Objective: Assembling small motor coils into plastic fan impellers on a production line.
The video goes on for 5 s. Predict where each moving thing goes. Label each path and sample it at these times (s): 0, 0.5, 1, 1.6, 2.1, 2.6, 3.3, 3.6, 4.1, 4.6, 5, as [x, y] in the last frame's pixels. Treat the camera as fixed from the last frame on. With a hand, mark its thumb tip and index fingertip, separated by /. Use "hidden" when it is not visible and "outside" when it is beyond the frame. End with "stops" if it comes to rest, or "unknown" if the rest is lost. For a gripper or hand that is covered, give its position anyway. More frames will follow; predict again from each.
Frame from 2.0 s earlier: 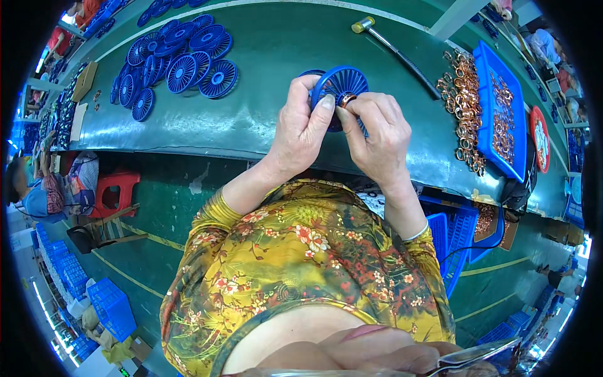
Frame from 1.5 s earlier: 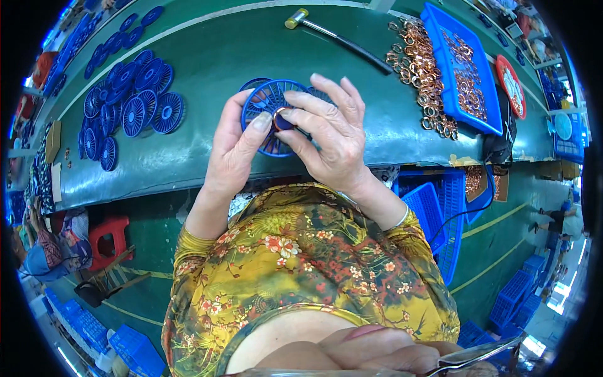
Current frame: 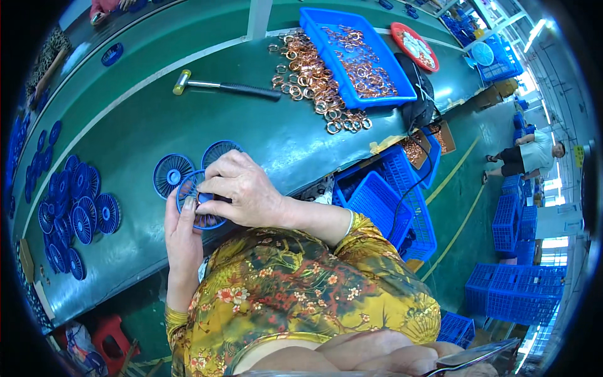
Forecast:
blue spoked plastic fan wheel: [204, 199] [212, 218] [209, 203] [200, 197] [199, 194] [201, 191] [206, 208] [209, 201] [202, 196] [205, 203] [213, 202]
shiny copper ring: [204, 198] [218, 221] [214, 202] [222, 187] [210, 188] [210, 189] [213, 200] [215, 204] [214, 192] [217, 195] [218, 204]
left hand: [186, 200]/[187, 182] [213, 226]/[191, 198] [206, 206]/[192, 185] [192, 200]/[184, 183] [212, 210]/[189, 190] [211, 204]/[187, 188] [209, 212]/[194, 186] [211, 207]/[191, 187] [197, 198]/[184, 177] [200, 197]/[209, 188] [215, 202]/[218, 186]
right hand: [205, 211]/[204, 191] [221, 215]/[202, 195] [223, 204]/[212, 179] [221, 203]/[230, 192] [213, 199]/[213, 195] [212, 198]/[215, 194] [216, 210]/[197, 199] [215, 200]/[203, 166] [218, 206]/[218, 195] [220, 208]/[221, 199] [222, 211]/[220, 209]

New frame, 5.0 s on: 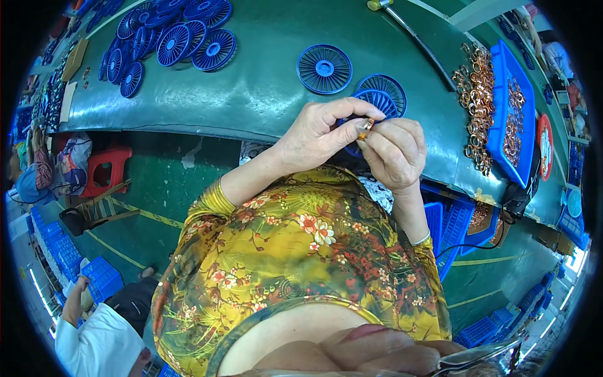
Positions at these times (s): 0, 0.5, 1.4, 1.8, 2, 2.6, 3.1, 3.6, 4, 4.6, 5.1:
blue spoked plastic fan wheel: [366, 123] [355, 106] [357, 102] [364, 106] [355, 139] [296, 63] [281, 68] stops
blue spoked plastic fan wheel: [214, 49] [214, 49] [214, 49] [214, 49] [214, 49] [214, 49] [205, 40] [325, 67] [349, 84] [346, 110] [351, 109]
shiny copper ring: [365, 128] [367, 118] [362, 107] [364, 111] hidden hidden hidden hidden hidden hidden hidden
shiny copper ring: hidden hidden hidden hidden hidden hidden hidden [395, 101] [358, 87] [349, 115] [354, 117]
left hand: [365, 125]/[379, 114] [356, 113]/[365, 91] [348, 103]/[343, 81] [349, 111]/[346, 82] [353, 137]/[354, 104] [303, 71]/[294, 45] [216, 49]/[205, 38] [298, 58]/[312, 57] [342, 100]/[334, 79] [343, 108]/[344, 78] [349, 117]/[342, 84]
right hand: [357, 136]/[367, 135] [363, 131]/[373, 126] [359, 121]/[365, 116] [355, 123]/[366, 101] [352, 152]/[352, 127] [465, 100]/[465, 105] [456, 93]/[459, 91] [383, 113]/[398, 110] [352, 94]/[362, 96] [349, 117]/[345, 93] [359, 109]/[369, 73]

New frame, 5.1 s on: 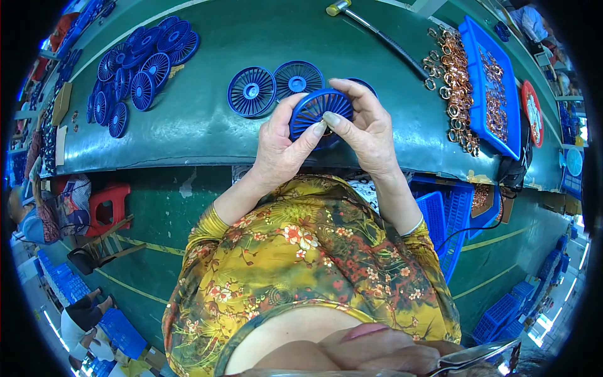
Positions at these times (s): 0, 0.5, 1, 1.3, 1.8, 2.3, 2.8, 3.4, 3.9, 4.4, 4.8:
blue spoked plastic fan wheel: [321, 119] [321, 122] [321, 128] [324, 129] [250, 87] [238, 86] stops
blue spoked plastic fan wheel: hidden hidden hidden hidden hidden [142, 88] [167, 91] [303, 99] [300, 101] [307, 136] [314, 131]
shiny copper ring: hidden hidden hidden hidden hidden [423, 88] [396, 96] [313, 103] [307, 104] [313, 125] [318, 141]
left hand: [321, 127]/[310, 96] [310, 113]/[314, 97] [320, 129]/[315, 103] [322, 135]/[315, 106] [265, 97]/[248, 72] [150, 82]/[125, 97] [169, 91]/[158, 94] [291, 112]/[286, 93] [296, 118]/[287, 94] [299, 131]/[296, 102] [311, 137]/[300, 106]
right hand: [327, 118]/[332, 80] [319, 128]/[325, 109] [330, 127]/[326, 110] [328, 128]/[330, 95] [423, 86]/[429, 91] [421, 90]/[425, 92] [386, 106]/[395, 101] [313, 117]/[317, 112] [310, 115]/[312, 112] [314, 140]/[305, 120] [322, 132]/[318, 97]

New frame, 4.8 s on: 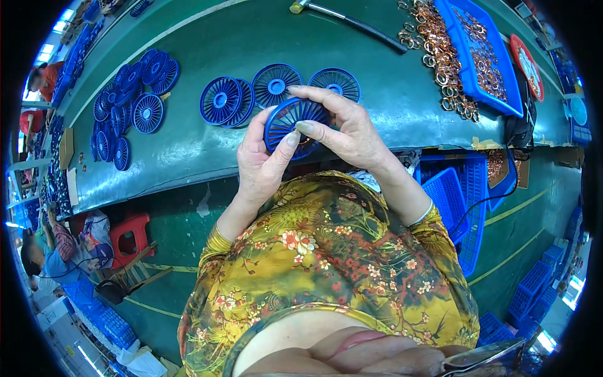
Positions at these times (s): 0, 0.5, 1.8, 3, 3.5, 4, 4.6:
blue spoked plastic fan wheel: [297, 128] [304, 128] [183, 103] [182, 115] stops
blue spoked plastic fan wheel: [148, 113] [148, 113] [148, 113] [146, 119] [222, 98] [291, 105] [305, 128]
shiny copper ring: hidden hidden hidden [405, 69] [366, 82] [307, 105] [317, 109]
left hand: [295, 135]/[280, 107] [290, 122]/[292, 108] [195, 118]/[181, 110] [152, 115]/[127, 123] [209, 107]/[212, 103] [287, 113]/[283, 95] [315, 127]/[307, 95]
right hand: [304, 127]/[293, 95] [303, 138]/[302, 117] [407, 34]/[413, 31] [399, 71]/[408, 75] [361, 94]/[369, 86] [305, 118]/[311, 114] [321, 131]/[312, 108]

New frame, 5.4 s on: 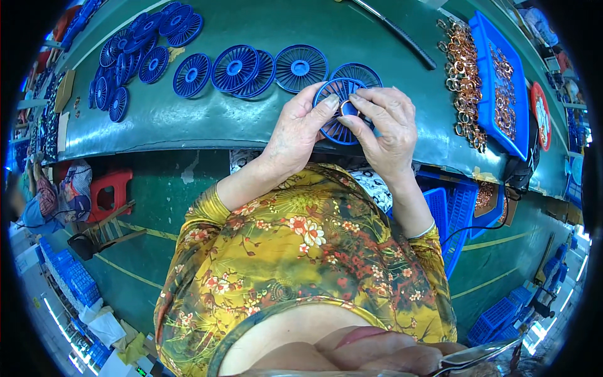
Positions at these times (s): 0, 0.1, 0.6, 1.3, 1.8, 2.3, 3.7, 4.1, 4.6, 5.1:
blue spoked plastic fan wheel: [356, 86] [356, 86] [356, 86] [356, 86] [356, 86] [356, 86] [357, 82] [360, 74] stops
blue spoked plastic fan wheel: [301, 68] [301, 68] [301, 68] [301, 68] [301, 68] [301, 68] [301, 68] [309, 72] [313, 73] [324, 27]
blue spoked plastic fan wheel: [343, 111] [345, 119] [366, 120] [416, 119] [406, 73] [408, 71] [399, 56] stops
shiny copper ring: [349, 109] [348, 119] [367, 130] hidden hidden hidden hidden hidden hidden hidden
yellow-headed mallet with black grip: [391, 25] [391, 25] [391, 25] [388, 26] [464, 112] [468, 104] [382, 115] [390, 114] [354, 93] [349, 114]
left hand: [334, 97]/[345, 88] [337, 101]/[349, 95] [363, 128]/[361, 94] [407, 130]/[424, 125] [405, 94]/[412, 60] [406, 93]/[401, 28] [355, 107]/[356, 35] [307, 95]/[310, 24] [316, 93]/[307, 21] [251, 102]/[226, 39]
right hand: [344, 121]/[353, 101] [345, 134]/[349, 111] [371, 126]/[374, 93] [401, 44]/[406, 40] [469, 142]/[466, 124] [454, 140]/[461, 115] [408, 150]/[404, 124] [413, 159]/[412, 133] [385, 131]/[379, 103] [377, 143]/[372, 121]

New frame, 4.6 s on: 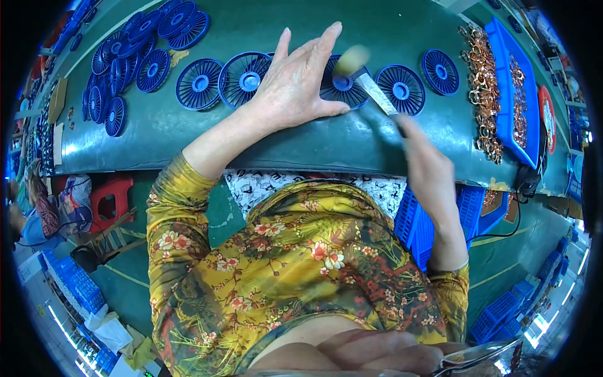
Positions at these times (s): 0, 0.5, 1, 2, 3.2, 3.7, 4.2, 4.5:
blue spoked plastic fan wheel: [399, 90] [399, 90] [399, 90] [399, 90] [399, 90] [412, 77] outside outside
blue spoked plastic fan wheel: [343, 83] [356, 33] [356, 33] [356, 33] [356, 33] [356, 33] outside outside
blue spoked plastic fan wheel: [277, 81] [277, 81] [277, 81] [291, 97] [310, 39] [310, 39] hidden hidden
blue spoked plastic fan wheel: [249, 82] [260, 78] [336, 107] [366, 78] [366, 78] [366, 78] outside outside
blue spoked plastic fan wheel: [201, 84] [201, 84] [201, 84] [201, 84] [247, 95] [331, 109] outside outside
blue spoked plastic fan wheel: [440, 72] [440, 72] [440, 72] [440, 72] [440, 72] [444, 62] outside outside
yellow-headed mallet with black grip: [386, 107] [378, 127] [385, 147] [424, 116] [281, 121] [410, 83] outside outside
left hand: [342, 103]/[337, 24] [271, 112]/[244, 40] [340, 138]/[337, 61] [309, 120]/[277, 49] [269, 116]/[214, 66] [336, 137]/[346, 83] outside outside
right hand: [414, 146]/[410, 117] [404, 158]/[400, 135] [417, 177]/[414, 153] [429, 163]/[423, 132] [336, 136]/[330, 108] [416, 107]/[434, 104] outside [384, 14]/[402, 21]

